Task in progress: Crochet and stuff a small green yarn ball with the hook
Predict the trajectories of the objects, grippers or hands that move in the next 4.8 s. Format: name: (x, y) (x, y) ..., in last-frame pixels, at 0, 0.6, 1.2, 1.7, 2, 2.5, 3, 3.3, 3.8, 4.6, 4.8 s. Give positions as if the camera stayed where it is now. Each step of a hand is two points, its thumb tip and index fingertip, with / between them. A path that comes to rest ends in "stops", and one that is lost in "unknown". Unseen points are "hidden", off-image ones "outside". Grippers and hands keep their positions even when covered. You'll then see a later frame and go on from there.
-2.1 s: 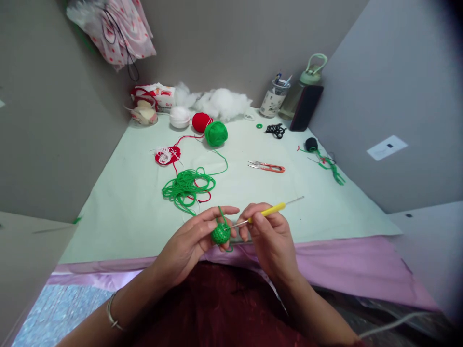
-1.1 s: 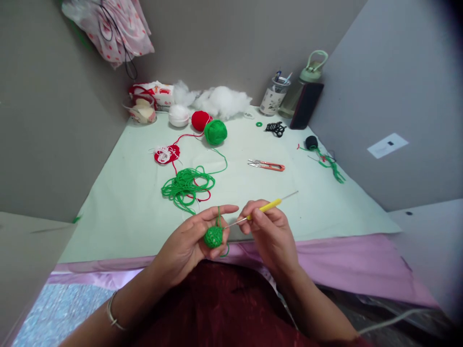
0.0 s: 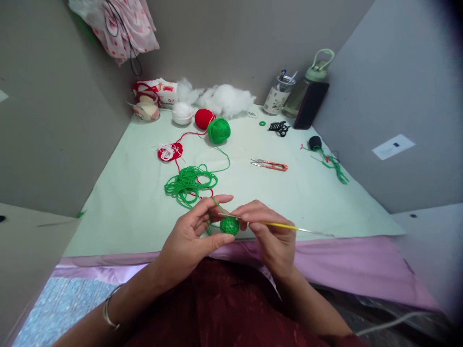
yellow-handled crochet hook: (278, 226) (287, 225) (282, 255) (290, 258) (289, 228) (286, 223) (269, 225) (267, 214) (269, 223) (275, 233) (280, 223)
left hand: (236, 235)/(230, 199) (229, 231)/(227, 199) (235, 230)/(229, 197) (226, 222)/(236, 199) (224, 223)/(232, 199) (235, 228)/(238, 203) (237, 232)/(228, 183) (237, 226)/(222, 185) (235, 225)/(226, 185) (229, 216)/(229, 188) (223, 213)/(230, 188)
right hand: (249, 221)/(241, 219) (258, 222)/(245, 222) (241, 236)/(236, 227) (252, 240)/(244, 232) (261, 224)/(251, 221) (258, 217)/(250, 216) (239, 219)/(230, 216) (242, 211)/(233, 211) (241, 217)/(230, 216) (240, 220)/(232, 215) (250, 214)/(241, 214)

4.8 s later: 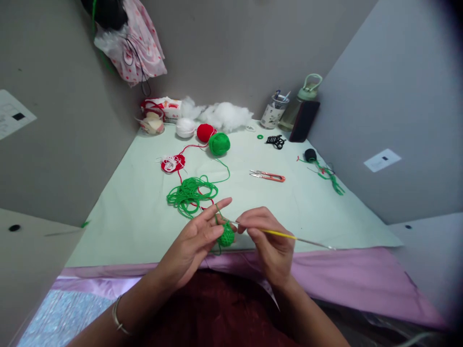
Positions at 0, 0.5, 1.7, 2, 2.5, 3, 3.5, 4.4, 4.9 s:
yellow-handled crochet hook: (276, 233) (270, 228) (244, 267) (269, 230) (276, 218) (267, 252) (268, 239) (263, 248) (281, 216)
left hand: (224, 223)/(230, 199) (232, 233)/(230, 198) (233, 220)/(229, 198) (237, 224)/(232, 197) (230, 221)/(233, 200) (235, 222)/(233, 199) (235, 220)/(231, 196) (231, 211)/(231, 197) (232, 211)/(230, 195)
right hand: (248, 225)/(240, 224) (243, 223)/(233, 222) (230, 236)/(224, 225) (243, 223)/(236, 218) (258, 215)/(249, 217) (243, 230)/(235, 221) (236, 224)/(227, 218) (241, 224)/(232, 217) (255, 212)/(245, 213)

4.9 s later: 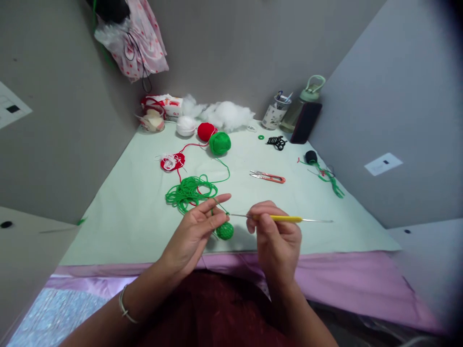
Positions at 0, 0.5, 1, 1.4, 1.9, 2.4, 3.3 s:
small green crocheted ball: (225, 230) (223, 234) (223, 225) (179, 158) (198, 163) (198, 157) (213, 180)
yellow-handled crochet hook: (282, 219) (242, 254) (265, 211) (192, 141) (219, 142) (220, 138) (248, 155)
orange thread snips: (268, 176) (268, 176) (268, 176) (259, 174) (223, 167) (208, 176) (233, 202)
left hand: (232, 213)/(230, 196) (234, 210)/(233, 193) (235, 204)/(230, 204) (184, 134)/(185, 136) (205, 132)/(205, 140) (200, 134)/(202, 137) (227, 167)/(223, 176)
right hand: (255, 214)/(246, 214) (236, 225)/(226, 216) (239, 210)/(233, 200) (264, 178)/(259, 178) (227, 168)/(220, 172) (197, 183)/(199, 181) (249, 159)/(237, 141)

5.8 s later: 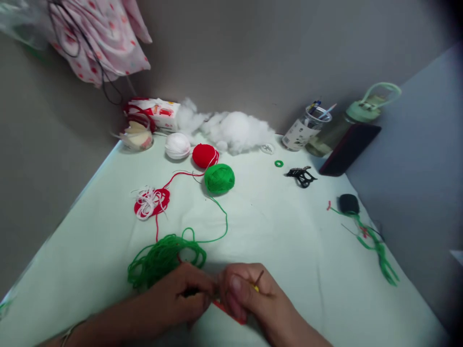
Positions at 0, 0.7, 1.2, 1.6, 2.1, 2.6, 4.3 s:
small green crocheted ball: hidden (204, 259) (201, 280) (226, 271) (252, 224) (269, 194) (269, 194)
yellow-handled crochet hook: (255, 287) (266, 292) (278, 311) (301, 284) (262, 292) (237, 298) (330, 257)
orange thread snips: (228, 310) (228, 310) (228, 310) (228, 310) (228, 310) (224, 294) (286, 291)
loose pile of green yarn: (163, 260) (163, 260) (163, 260) (163, 260) (163, 260) (146, 246) (217, 252)
left hand: (216, 301)/(194, 319) (207, 256)/(211, 258) (204, 286)/(211, 275) (217, 289)/(222, 266) (154, 283)/(165, 254) (139, 240)/(148, 233) (108, 186)/(120, 180)
right hand: (230, 269)/(240, 314) (259, 245)/(257, 269) (270, 267)/(266, 286) (283, 240)/(282, 253) (289, 209)/(278, 208) (238, 304)/(237, 311) (287, 239)/(280, 231)

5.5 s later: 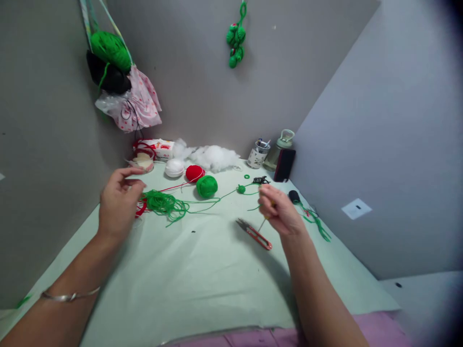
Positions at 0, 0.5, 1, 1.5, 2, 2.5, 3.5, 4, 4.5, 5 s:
yellow-handled crochet hook: (265, 218) (226, 234) (248, 209) (238, 214) (240, 227) (227, 225) (231, 219) (230, 220) (232, 219) (233, 217)
left hand: (149, 182)/(148, 172) (172, 184)/(194, 179) (211, 232)/(213, 229) (203, 216)/(207, 203) (197, 210)/(199, 196) (202, 214)/(203, 223) (206, 224)/(205, 229) (210, 220)/(209, 223) (209, 220)/(208, 223) (210, 219)/(204, 212)
right hand: (258, 189)/(261, 192) (203, 245)/(204, 248) (227, 205)/(222, 202) (220, 212)/(219, 212) (233, 202)/(232, 201) (210, 230)/(212, 235) (210, 220)/(217, 221) (209, 219)/(216, 222) (211, 217)/(215, 219) (213, 217)/(216, 215)

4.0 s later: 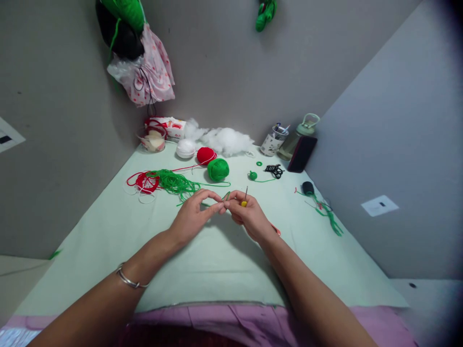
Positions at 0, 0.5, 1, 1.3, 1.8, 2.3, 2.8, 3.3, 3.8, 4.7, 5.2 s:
left hand: (223, 202)/(222, 205) (222, 202)/(220, 205) (223, 201)/(216, 194) (223, 205)/(219, 194) (219, 198)/(214, 192) (223, 203)/(218, 193) (224, 205)/(220, 197) (222, 199)/(218, 198) (224, 200)/(218, 204) (223, 208)/(221, 211) (223, 199)/(222, 203)
right hand: (223, 201)/(228, 204) (225, 198)/(228, 201) (226, 199)/(229, 198) (222, 201)/(223, 198) (224, 198)/(225, 202) (222, 207)/(224, 213) (220, 208)/(222, 215) (218, 210)/(222, 215) (219, 207)/(224, 212) (225, 196)/(227, 208) (223, 199)/(228, 205)

